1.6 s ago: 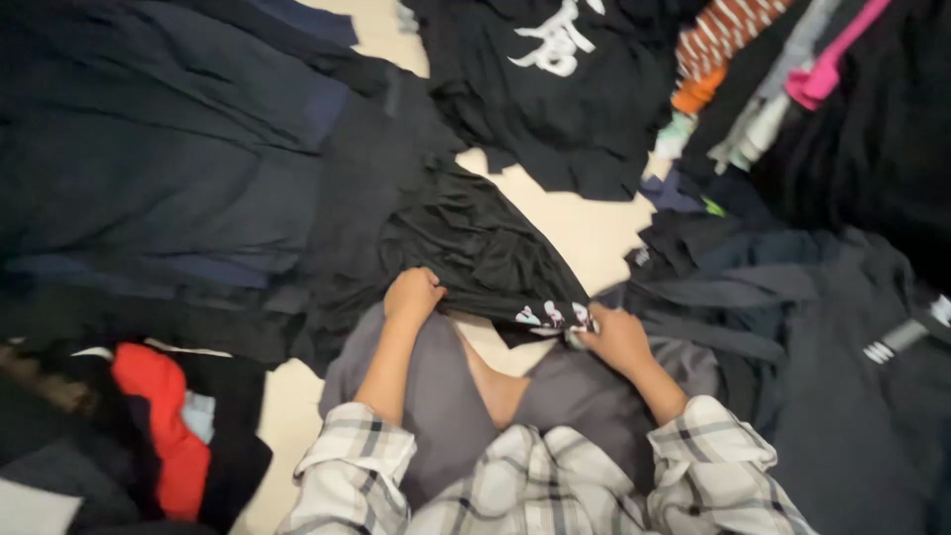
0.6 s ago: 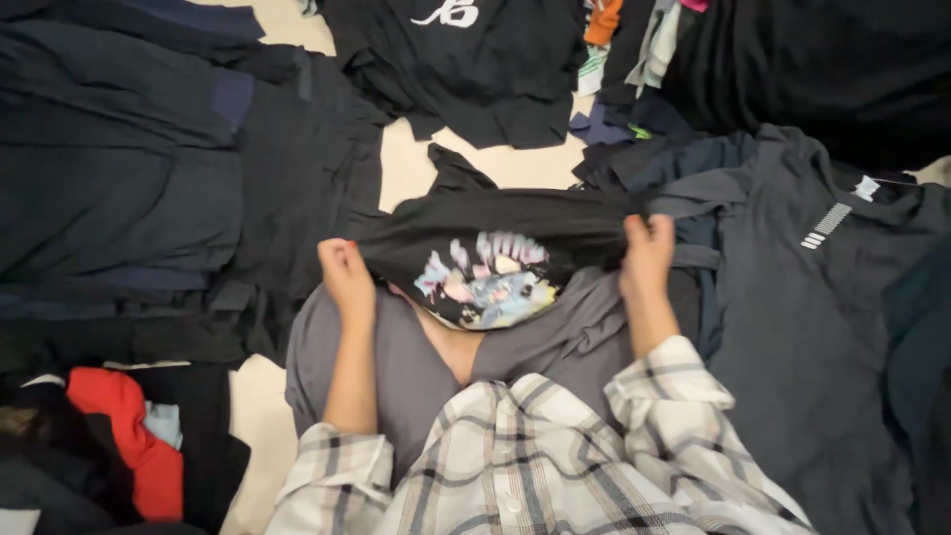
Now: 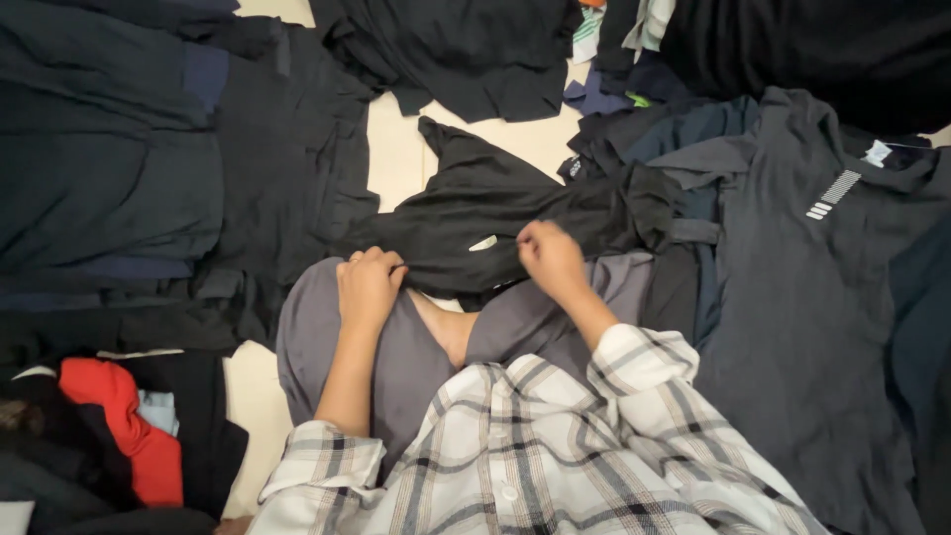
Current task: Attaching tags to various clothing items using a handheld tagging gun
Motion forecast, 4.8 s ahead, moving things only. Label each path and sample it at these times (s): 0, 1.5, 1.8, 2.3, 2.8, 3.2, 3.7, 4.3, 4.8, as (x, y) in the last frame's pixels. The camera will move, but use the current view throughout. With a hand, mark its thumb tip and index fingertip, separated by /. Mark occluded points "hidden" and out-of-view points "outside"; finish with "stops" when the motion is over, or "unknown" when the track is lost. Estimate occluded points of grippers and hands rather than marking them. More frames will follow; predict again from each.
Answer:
black T-shirt with cartoon print: (487, 223) (501, 261) (499, 219) (486, 188) (484, 180) (524, 206) (505, 290) (500, 295) (516, 285)
left hand: (403, 272)/(400, 269) (391, 250)/(392, 234) (426, 168)/(404, 128) (482, 263)/(457, 241) (468, 261)/(440, 234) (434, 209)/(435, 189) (410, 386)/(411, 379) (472, 242)/(459, 215) (441, 233)/(412, 207)
right hand: (524, 244)/(521, 240) (642, 227)/(634, 210) (598, 163)/(605, 127) (486, 317)/(490, 262) (525, 250)/(522, 239) (668, 192)/(659, 178) (678, 382)/(641, 362) (519, 271)/(500, 232) (694, 195)/(694, 187)

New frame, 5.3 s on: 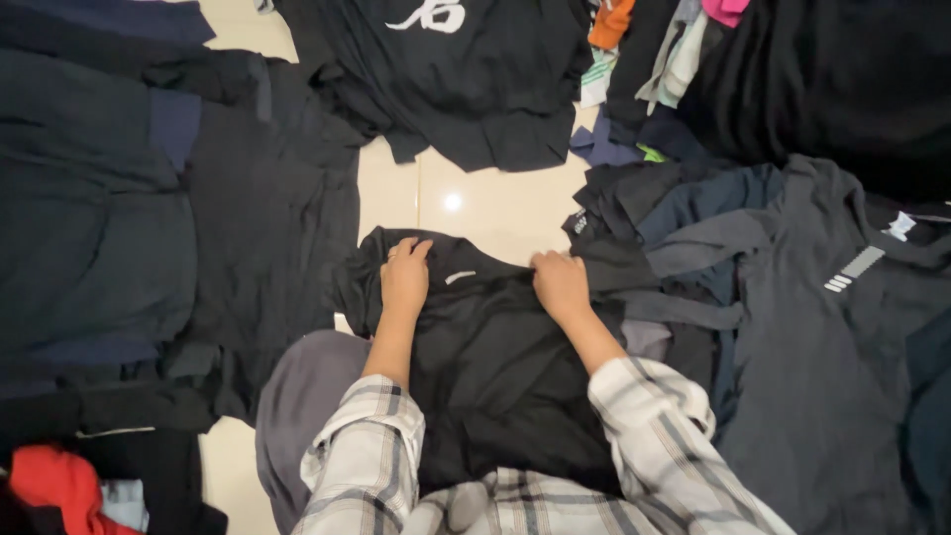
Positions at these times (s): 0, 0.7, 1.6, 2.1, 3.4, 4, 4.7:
black T-shirt with cartoon print: (498, 357) (495, 341) (486, 328) (488, 335) (504, 365) (508, 370) (517, 379)
left hand: (422, 264)/(429, 246) (371, 227)/(373, 224) (455, 289)/(432, 243) (432, 249)/(425, 235) (506, 230)/(506, 216) (436, 226)/(430, 201) (419, 274)/(425, 269)
right hand: (537, 270)/(534, 266) (567, 248)/(562, 245) (510, 267)/(526, 219) (547, 241)/(544, 229) (527, 201)/(518, 198) (586, 241)/(589, 215) (579, 311)/(577, 265)

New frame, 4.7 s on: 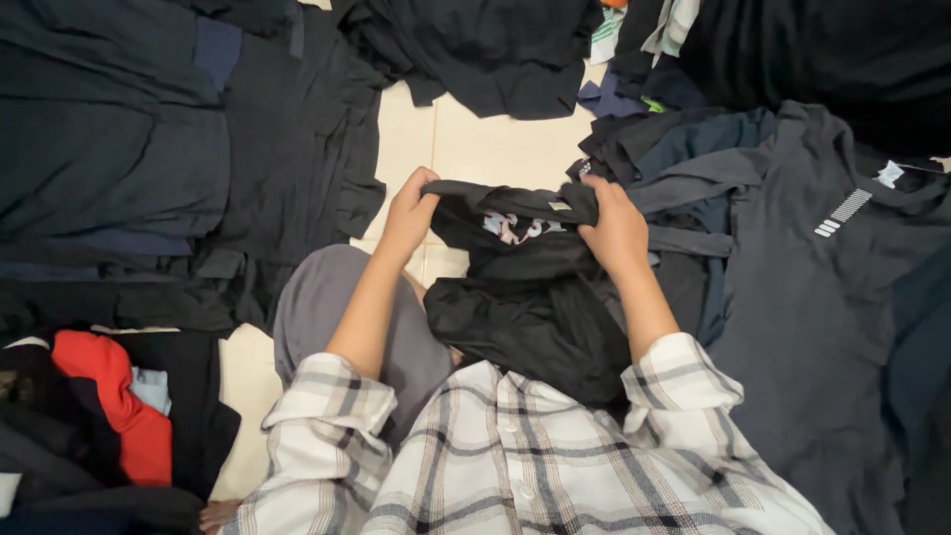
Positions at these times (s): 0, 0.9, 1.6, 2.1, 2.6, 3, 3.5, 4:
black T-shirt with cartoon print: (523, 290) (502, 162) (512, 282) (475, 173) (484, 171) (504, 311) (495, 296) (483, 289)
left hand: (438, 189)/(443, 186) (369, 169)/(367, 144) (367, 314)/(374, 303) (476, 275)/(463, 224) (421, 229)/(426, 212) (445, 420)/(430, 394) (455, 236)/(458, 236) (454, 226)/(419, 184)
right hand: (584, 226)/(584, 181) (605, 148)/(662, 105) (686, 279)/(689, 286) (515, 268)/(516, 216) (592, 222)/(583, 213) (618, 383)/(608, 361) (523, 251)/(538, 220) (523, 232)/(535, 201)

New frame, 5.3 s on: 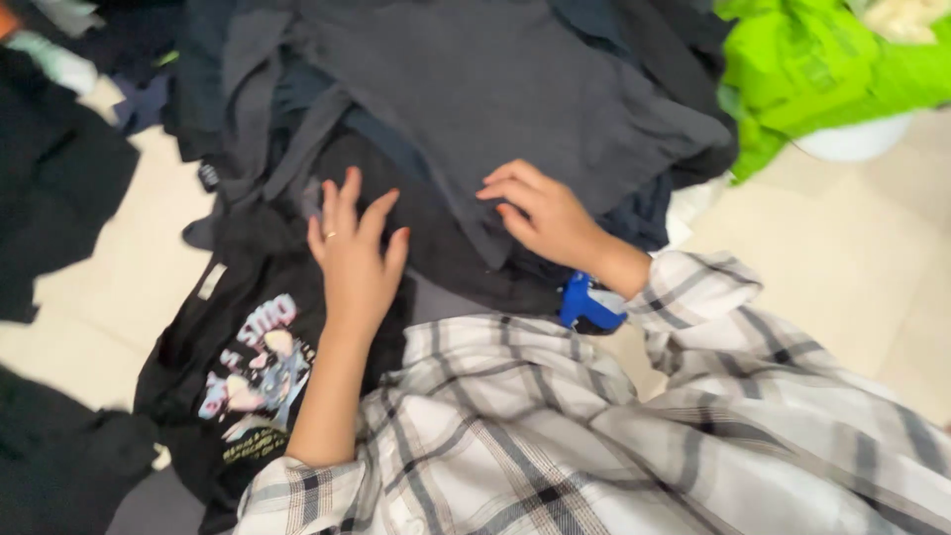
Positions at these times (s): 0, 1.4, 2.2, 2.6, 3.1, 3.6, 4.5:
blue tagging gun: (587, 305) (587, 305) (587, 305) (580, 298) (635, 291) (654, 255) (295, 221)
black-and-white striped hang tag: hidden (599, 276) (571, 299) (545, 258) (541, 250) (538, 245) (214, 298)
left hand: (403, 234)/(395, 199) (556, 310)/(571, 286) (552, 298)/(548, 291) (542, 269)/(539, 266) (533, 265)/(538, 257) (528, 261)/(536, 249) (225, 317)/(216, 301)
right hand: (498, 203)/(481, 195) (604, 274)/(608, 273) (582, 284)/(574, 297) (588, 322)/(592, 276) (652, 315)/(629, 288) (643, 252)/(619, 250) (287, 242)/(273, 238)

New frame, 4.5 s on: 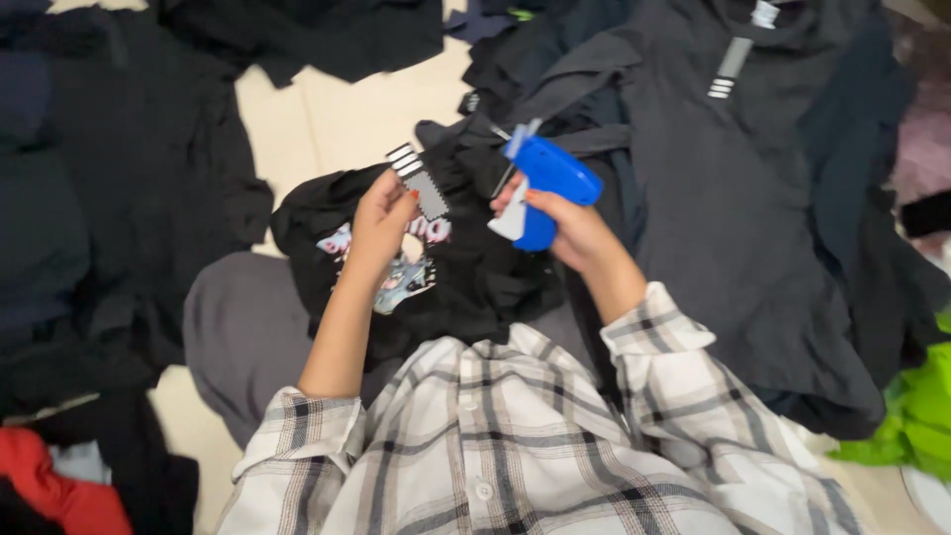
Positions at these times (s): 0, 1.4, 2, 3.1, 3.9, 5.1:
blue tagging gun: (542, 186) (446, 245) (454, 216) (430, 194) (433, 197) (426, 192)
black-and-white striped hang tag: (418, 180) (373, 217) (429, 225) (409, 197) (412, 199) (399, 206)
left hand: (411, 198)/(417, 183) (382, 220)/(366, 205) (432, 239)/(426, 199) (400, 170)/(404, 171) (404, 163)/(409, 167) (398, 179)/(399, 175)
right hand: (524, 194)/(512, 182) (426, 255)/(421, 243) (436, 215)/(438, 213) (405, 200)/(413, 199) (410, 202)/(416, 200) (409, 207)/(412, 198)

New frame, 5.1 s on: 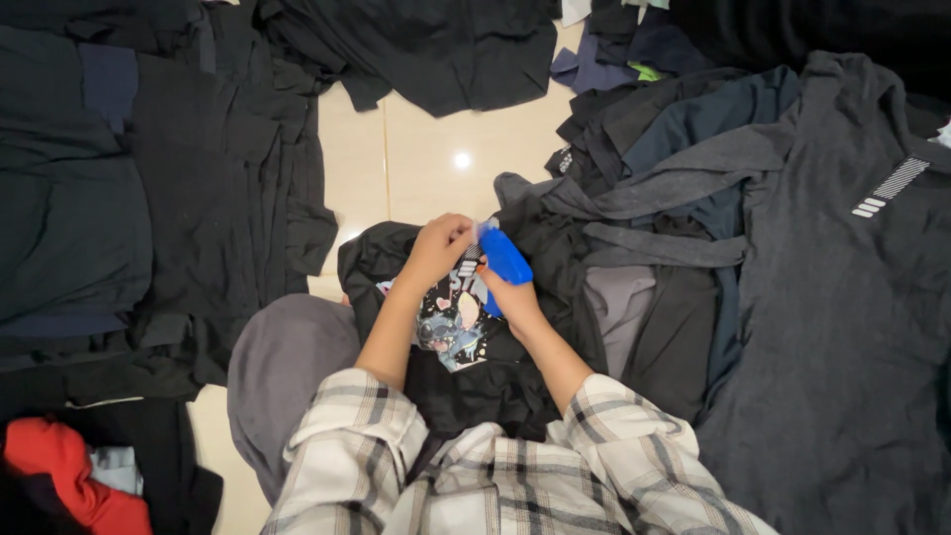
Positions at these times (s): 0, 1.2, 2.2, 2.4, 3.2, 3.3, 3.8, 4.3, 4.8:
blue tagging gun: (502, 260) (486, 262) (546, 285) (650, 311) outside outside outside outside outside
left hand: (474, 234)/(475, 229) (456, 237)/(459, 232) (480, 244)/(491, 232) (569, 260)/(585, 253) outside outside outside outside (629, 329)/(650, 316)
right hand: (480, 268)/(484, 256) (472, 275)/(479, 269) (522, 293)/(528, 281) (611, 308)/(622, 294) outside outside outside/(686, 534) (739, 532)/(753, 517) (664, 341)/(672, 314)

